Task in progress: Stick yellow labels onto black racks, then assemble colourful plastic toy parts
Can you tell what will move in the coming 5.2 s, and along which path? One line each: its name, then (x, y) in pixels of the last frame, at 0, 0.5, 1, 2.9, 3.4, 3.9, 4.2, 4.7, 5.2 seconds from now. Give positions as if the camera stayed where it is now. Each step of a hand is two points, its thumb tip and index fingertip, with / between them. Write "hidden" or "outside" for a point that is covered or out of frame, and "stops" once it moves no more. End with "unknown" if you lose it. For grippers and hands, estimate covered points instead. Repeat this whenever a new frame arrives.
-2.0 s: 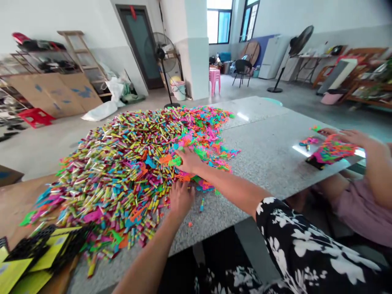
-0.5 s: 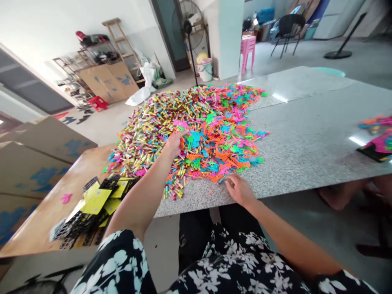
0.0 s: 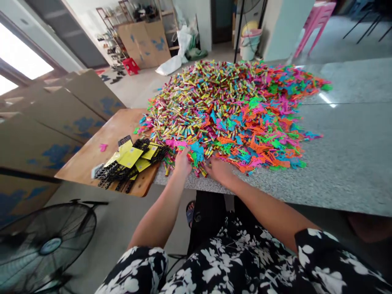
pink plastic toy gun: (178, 145) (175, 139) (210, 140) hidden (243, 153) hidden hidden hidden hidden
left hand: (192, 146)/(190, 147) (187, 139)/(183, 140) (218, 146)/(215, 149) unknown
right hand: (205, 163)/(209, 163) (214, 156)/(215, 157) (232, 140)/(233, 141) (251, 149)/(251, 152) (257, 148)/(255, 150) unknown

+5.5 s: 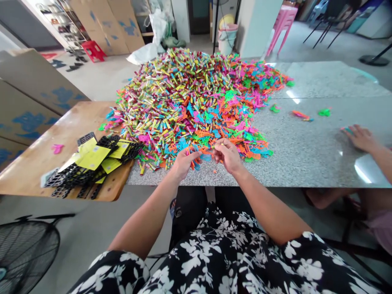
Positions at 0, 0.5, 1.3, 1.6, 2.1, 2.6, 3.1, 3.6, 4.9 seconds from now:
small yellow tube: hidden (215, 155) (219, 153) (225, 152) (240, 153) (333, 128) hidden hidden hidden
blue plastic toy gun: hidden hidden hidden hidden hidden (209, 164) (201, 162) (210, 158) (220, 156)
orange plastic toy gun: hidden hidden hidden hidden hidden (202, 168) (196, 169) (203, 167) (214, 167)
left hand: (203, 153)/(200, 153) (203, 144)/(200, 146) (211, 145)/(208, 147) (214, 145)/(211, 149) (222, 150)/(218, 156) (206, 160)/(206, 155) (200, 153)/(200, 149) (207, 154)/(208, 153) (218, 153)/(218, 152)
right hand: (215, 147)/(216, 147) (217, 154)/(216, 153) (220, 152)/(219, 153) (225, 150)/(224, 153) (235, 151)/(233, 155) (265, 141)/(263, 144) (223, 163)/(222, 159) (225, 163)/(224, 163) (222, 164)/(221, 164)

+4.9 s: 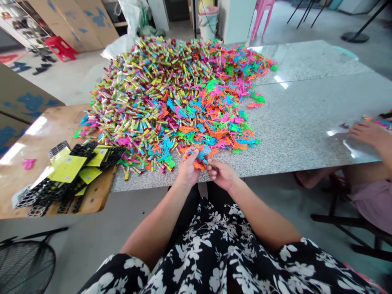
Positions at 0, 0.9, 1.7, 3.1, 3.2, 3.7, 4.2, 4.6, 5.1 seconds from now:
blue plastic toy gun: (204, 153) (277, 122) (287, 110) (287, 110) (287, 110) hidden hidden hidden hidden
orange plastic toy gun: (198, 165) (187, 173) (170, 172) (194, 158) (214, 154) hidden hidden hidden hidden
left hand: (201, 150)/(202, 149) (186, 155)/(191, 164) (173, 162)/(171, 164) (197, 149)/(194, 152) (201, 147)/(198, 150) (208, 146)/(213, 139) (164, 140)/(169, 138) (165, 170)/(170, 159) (173, 162)/(167, 160)
right hand: (207, 161)/(207, 160) (259, 128)/(253, 131) (179, 149)/(183, 154) (207, 164)/(208, 168) (228, 150)/(230, 158) (211, 155)/(207, 155) (184, 156)/(182, 153) (174, 154)/(172, 152) (184, 156)/(183, 152)

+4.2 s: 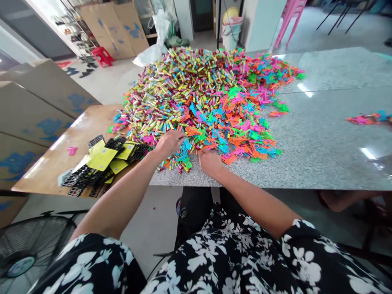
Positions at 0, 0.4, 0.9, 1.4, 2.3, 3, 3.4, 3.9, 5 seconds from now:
green plastic toy gun: (187, 164) (187, 164) (187, 164) (197, 156) (209, 165) (211, 166) (213, 167) (221, 175) (333, 128)
blue plastic toy gun: hidden (185, 148) (185, 148) (189, 149) (202, 155) (205, 155) (208, 156) (217, 163) (324, 125)
small yellow tube: hidden hidden hidden (200, 156) (213, 156) (216, 161) (219, 160) (227, 169) (332, 123)
blue plastic toy gun: hidden hidden hidden hidden hidden hidden hidden (191, 147) (182, 143)
left hand: (185, 140)/(189, 139) (183, 169)/(188, 159) (190, 162)/(184, 159) (192, 153)/(187, 149) (208, 159)/(200, 154) (212, 159)/(204, 155) (213, 159)/(207, 156) (221, 165)/(215, 163) (188, 143)/(188, 145)
right hand: (202, 157)/(200, 154) (193, 154)/(190, 152) (201, 158)/(200, 153) (204, 156)/(204, 155) (216, 153)/(216, 157) (220, 157)/(218, 159) (221, 158)/(218, 159) (230, 168)/(230, 169) (196, 146)/(197, 150)

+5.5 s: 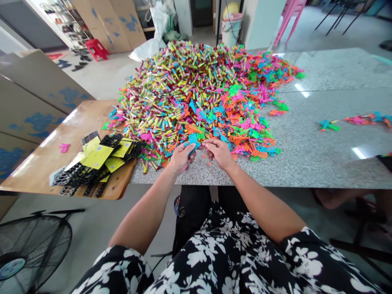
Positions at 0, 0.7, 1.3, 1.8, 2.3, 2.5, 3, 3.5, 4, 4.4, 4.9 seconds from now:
blue plastic toy gun: (193, 142) (208, 146) (320, 114) stops
pink and orange toy gun pieces: hidden hidden hidden (200, 155) (200, 148) (200, 146) (204, 147) (209, 151) (313, 124) stops
green and blue toy gun pieces: hidden hidden hidden hidden hidden hidden hidden hidden hidden (198, 135) (186, 123)
left hand: (198, 144)/(196, 148) (210, 149)/(210, 153) (212, 149)/(212, 141) (196, 160)/(204, 153) (202, 142)/(201, 142) (204, 141)/(204, 142) (205, 139)/(205, 142) (209, 144)/(210, 148) (198, 142)/(192, 133) (194, 141)/(200, 126) (193, 127)/(190, 121)
right hand: (205, 144)/(203, 144) (218, 144)/(219, 146) (220, 155)/(216, 155) (210, 162)/(208, 159) (211, 151)/(210, 147) (213, 151)/(210, 148) (216, 152)/(211, 150) (219, 158)/(218, 158) (213, 148)/(209, 147) (202, 145)/(199, 143) (206, 142)/(206, 141)

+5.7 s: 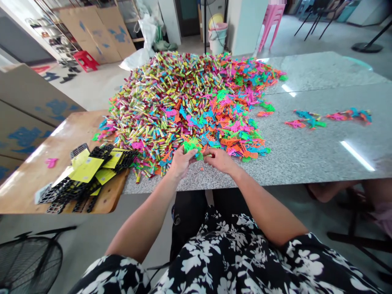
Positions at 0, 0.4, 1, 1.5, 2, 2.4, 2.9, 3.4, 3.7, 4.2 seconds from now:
green and blue toy gun pieces: (195, 150) (194, 152) (196, 152) (198, 153) (207, 154) (216, 148) (271, 134) stops
small foil-wrapped tube: (208, 156) (208, 154) (209, 151) (210, 155) (222, 158) (228, 151) (281, 134) stops
green plastic toy gun: hidden hidden hidden (192, 149) (198, 151) (193, 145) (182, 155) (174, 164) (185, 165) (186, 165)
left hand: (199, 150)/(195, 146) (197, 151)/(194, 149) (200, 152)/(196, 148) (203, 154)/(197, 149) (204, 155)/(201, 150) (199, 153)/(193, 154) (182, 164)/(176, 164) (171, 171)/(166, 170) (179, 171)/(173, 169) (181, 171)/(175, 169)
right hand: (203, 159)/(203, 158) (203, 157)/(202, 158) (207, 151)/(208, 151) (209, 155)/(210, 155) (215, 158)/(217, 157) (226, 150)/(227, 149) (201, 152)/(198, 152) (187, 151)/(190, 152) (194, 157)/(195, 154) (197, 158)/(192, 155)

